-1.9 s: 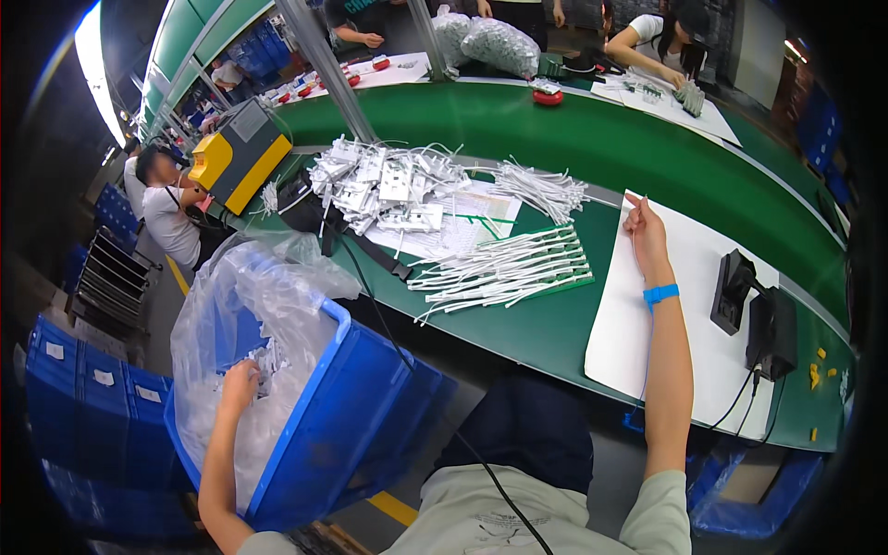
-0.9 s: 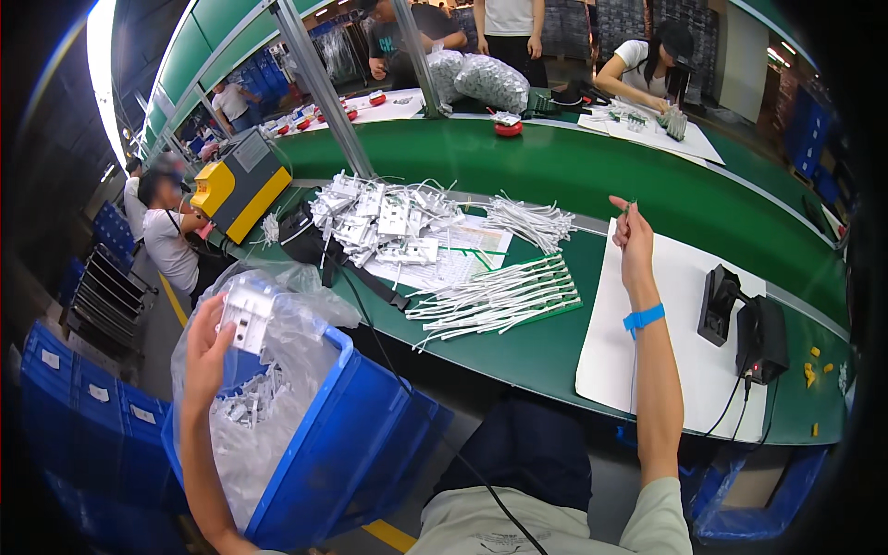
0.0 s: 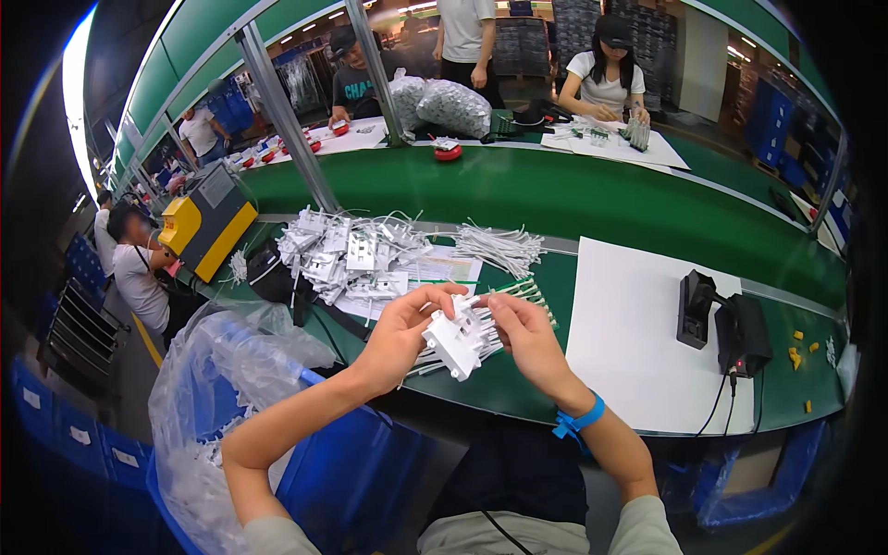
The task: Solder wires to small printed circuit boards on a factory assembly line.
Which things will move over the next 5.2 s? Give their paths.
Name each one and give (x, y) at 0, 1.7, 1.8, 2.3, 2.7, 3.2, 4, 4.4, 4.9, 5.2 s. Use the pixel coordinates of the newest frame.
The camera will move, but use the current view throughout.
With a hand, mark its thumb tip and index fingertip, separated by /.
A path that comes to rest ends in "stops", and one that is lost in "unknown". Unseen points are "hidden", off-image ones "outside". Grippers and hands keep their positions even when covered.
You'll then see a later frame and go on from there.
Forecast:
white plastic housing: (455, 341) (432, 315) (437, 321) (438, 325) (438, 328) (437, 328) (434, 330) (419, 326) (438, 328) (504, 353)
small green circuit board with white wire: (484, 300) (468, 285) (473, 281) (448, 299) (446, 301) (444, 303) (434, 305) (420, 301) (447, 306) (529, 335)
left hand: (448, 319)/(453, 319) (415, 300)/(422, 276) (418, 308)/(429, 284) (430, 324)/(423, 288) (434, 330)/(425, 289) (433, 333)/(426, 290) (436, 327)/(433, 291) (424, 306)/(424, 285) (444, 314)/(448, 294) (519, 328)/(532, 282)
right hand: (490, 302)/(473, 310) (459, 296)/(455, 260) (466, 290)/(472, 270) (455, 308)/(458, 290) (455, 312)/(460, 296) (454, 318)/(456, 302) (458, 320)/(445, 297) (441, 321)/(435, 296) (469, 316)/(477, 309) (533, 344)/(529, 348)

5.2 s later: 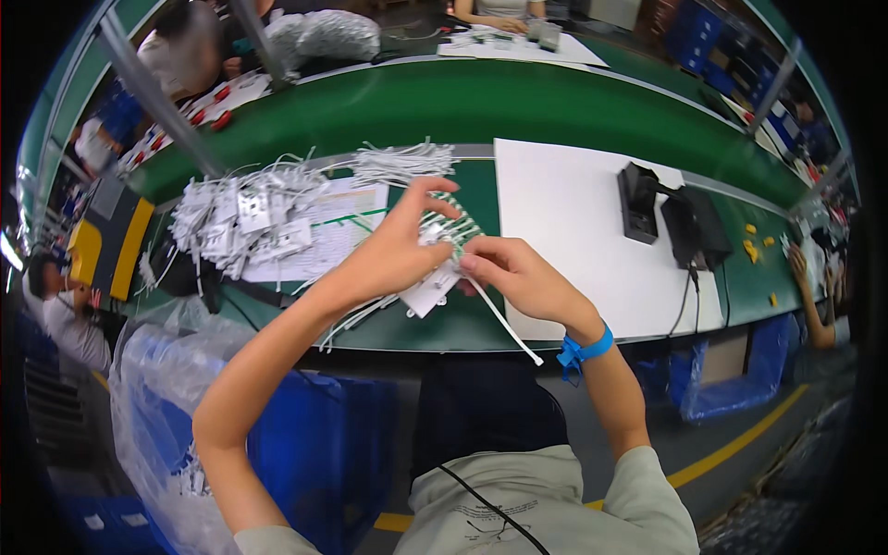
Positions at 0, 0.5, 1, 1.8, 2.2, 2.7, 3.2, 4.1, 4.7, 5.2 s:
white plastic housing: (431, 284) (541, 262) (540, 255) (558, 251) (552, 237) (537, 222) (527, 224) stops
small green circuit board with white wire: (457, 258) (557, 250) (559, 250) (566, 253) (560, 238) (547, 226) (539, 226) stops
black soldering iron: (665, 190) (665, 190) (664, 190) (683, 197) (669, 181) (643, 203) (613, 221) (600, 225) (620, 223) (600, 237)
left hand: (442, 252)/(447, 196) (554, 262)/(546, 234) (557, 279)/(552, 246) (570, 267)/(561, 253) (559, 255)/(555, 240) (548, 244)/(539, 232) (538, 244)/(529, 234) (538, 244)/(529, 234) (537, 246)/(528, 233) (526, 250)/(524, 231)
right hand: (463, 268)/(461, 272) (593, 249)/(597, 268) (653, 179)/(658, 182) (685, 179)/(683, 195) (671, 184)/(674, 178) (651, 192)/(648, 200) (607, 213)/(613, 221) (593, 217)/(601, 224) (616, 213)/(621, 224) (594, 231)/(604, 239)

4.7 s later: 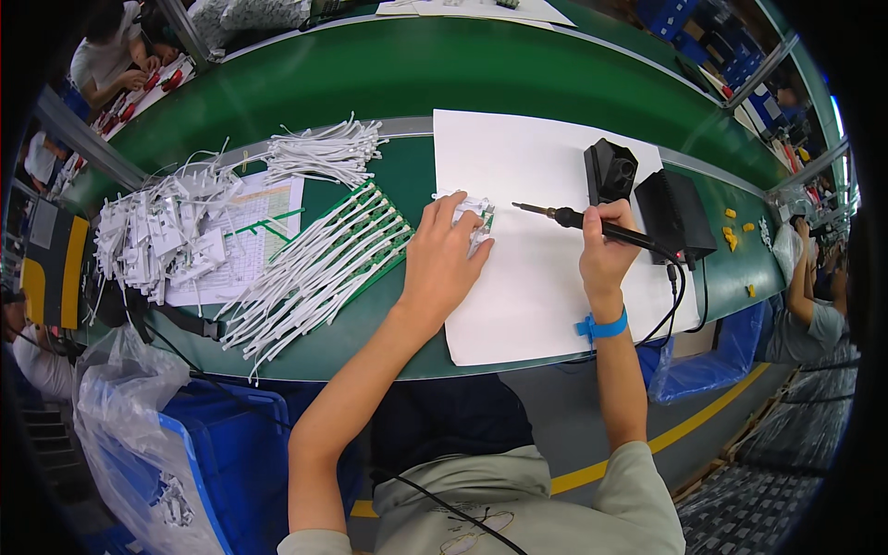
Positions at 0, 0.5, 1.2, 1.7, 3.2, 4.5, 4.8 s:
black soldering iron: (590, 222) (564, 242) (559, 243) (555, 250) stops
left hand: (485, 242)/(473, 227) (472, 248)/(469, 224) stops
right hand: (584, 206)/(590, 218) (556, 229)/(568, 238) (551, 231)/(562, 238) (545, 240)/(559, 246) stops

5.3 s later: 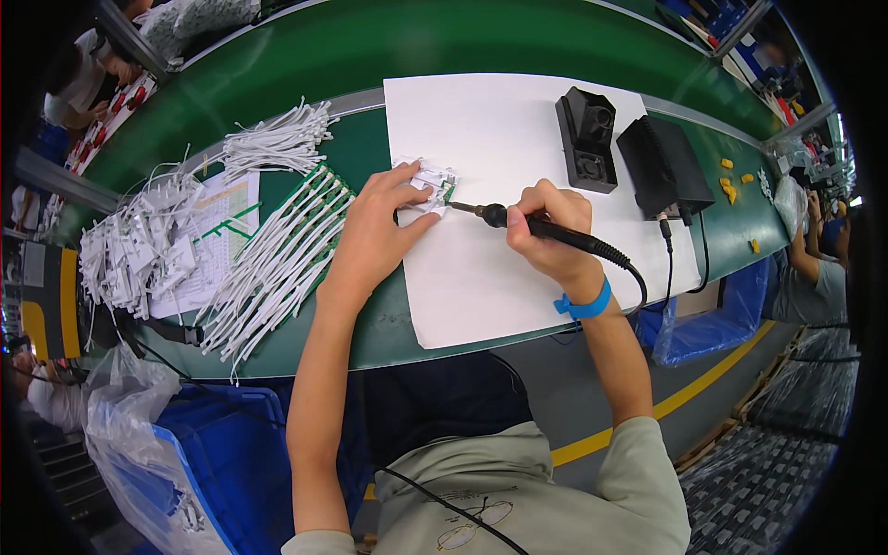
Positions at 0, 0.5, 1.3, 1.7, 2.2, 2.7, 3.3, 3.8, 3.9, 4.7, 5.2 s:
white plastic housing: (431, 187) (432, 188) (448, 179) (448, 180) (449, 180) (450, 179) (448, 182) (444, 183) (444, 182) (421, 185) (435, 188)
small green circuit board with white wire: (447, 190) (448, 189) (452, 161) (443, 158) (445, 155) (446, 156) (449, 157) (452, 161) (453, 162) (420, 167) (434, 162)
black soldering iron: (518, 219) (553, 199) (527, 167) (518, 169) (513, 167) (506, 173) (505, 176) (553, 168) (555, 166) (593, 156) (571, 137)
left hand: (429, 217)/(424, 194) (430, 217)/(424, 194) (466, 206)/(425, 179) (470, 203)/(424, 184) (471, 202)/(426, 183) (470, 202)/(425, 183) (469, 207)/(424, 180) (458, 212)/(418, 174) (458, 209)/(418, 171) (407, 172)/(398, 159) (407, 187)/(408, 185)
right hand: (505, 213)/(525, 217) (542, 187)/(559, 197) (517, 154)/(534, 163) (508, 153)/(521, 163) (503, 153)/(517, 162) (496, 158)/(512, 168) (497, 159)/(511, 174) (552, 151)/(560, 166) (554, 150)/(563, 164) (603, 147)/(604, 161) (569, 139)/(578, 130)

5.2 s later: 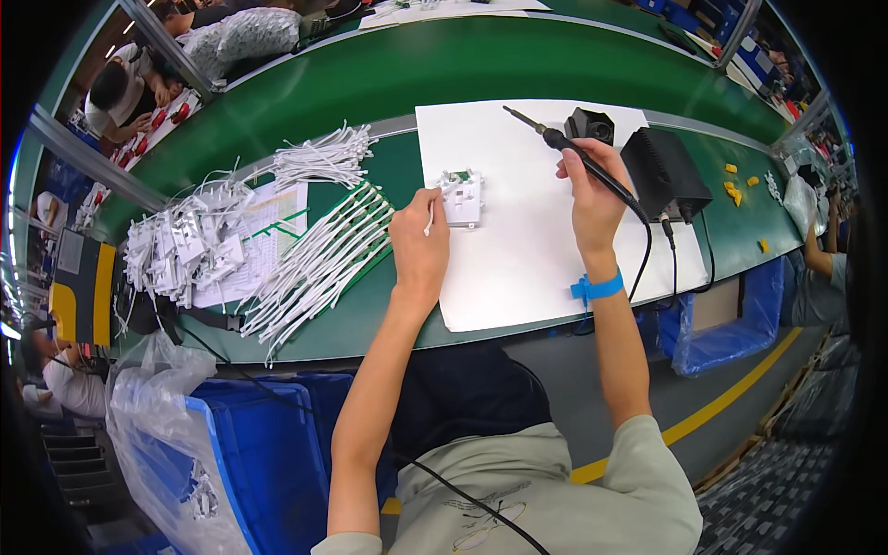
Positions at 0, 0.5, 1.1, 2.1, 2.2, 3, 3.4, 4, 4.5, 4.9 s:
white plastic housing: (461, 198) (478, 195) (493, 191) (491, 184) stops
small green circuit board with white wire: (459, 176) (472, 173) (485, 171) (477, 164) stops
black soldering iron: (572, 148) (529, 153) (509, 175) (438, 157) (435, 159) (397, 159) (400, 160) (401, 161) (404, 151) (607, 140)
left hand: (437, 197)/(437, 195) (465, 203)/(461, 197) (480, 217)/(474, 195) (498, 214)/(479, 192) stops
right hand: (570, 150)/(577, 143) (561, 146)/(559, 138) (568, 169)/(571, 180) (539, 155)/(555, 157) (538, 157)/(554, 159) (524, 138)/(541, 153) (522, 138)/(540, 153) (522, 138)/(541, 154) (563, 130)/(574, 146) (671, 136)/(677, 157)

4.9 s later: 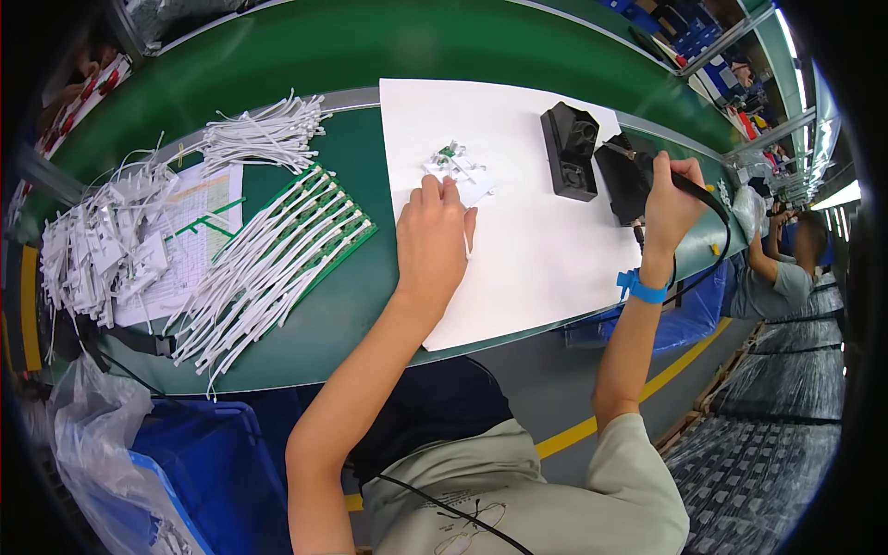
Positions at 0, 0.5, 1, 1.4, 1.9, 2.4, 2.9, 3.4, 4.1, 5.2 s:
white plastic housing: (463, 175) (461, 176) (460, 174) (468, 178) (458, 177) (449, 176) (447, 176) (428, 178) (395, 183) (170, 228)
small green circuit board with white wire: (448, 151) (448, 151) (448, 151) (450, 151) (440, 154) (431, 156) (430, 156) (410, 158) (374, 162) hidden
black soldering iron: (652, 166) (610, 134) (622, 141) (613, 142) stops
left hand: (466, 211)/(449, 185) (466, 210)/(449, 185) (465, 209)/(450, 184) (458, 198)/(448, 182) (704, 355)/(682, 149) unknown
right hand: (662, 150)/(664, 170) (595, 120)/(596, 130) (603, 126)/(602, 132) (482, 212)/(508, 168) (452, 195)/(466, 164) (459, 203)/(484, 173) (461, 203)/(484, 174) (459, 201)/(483, 157) (414, 208)/(420, 152) (270, 224)/(276, 195)

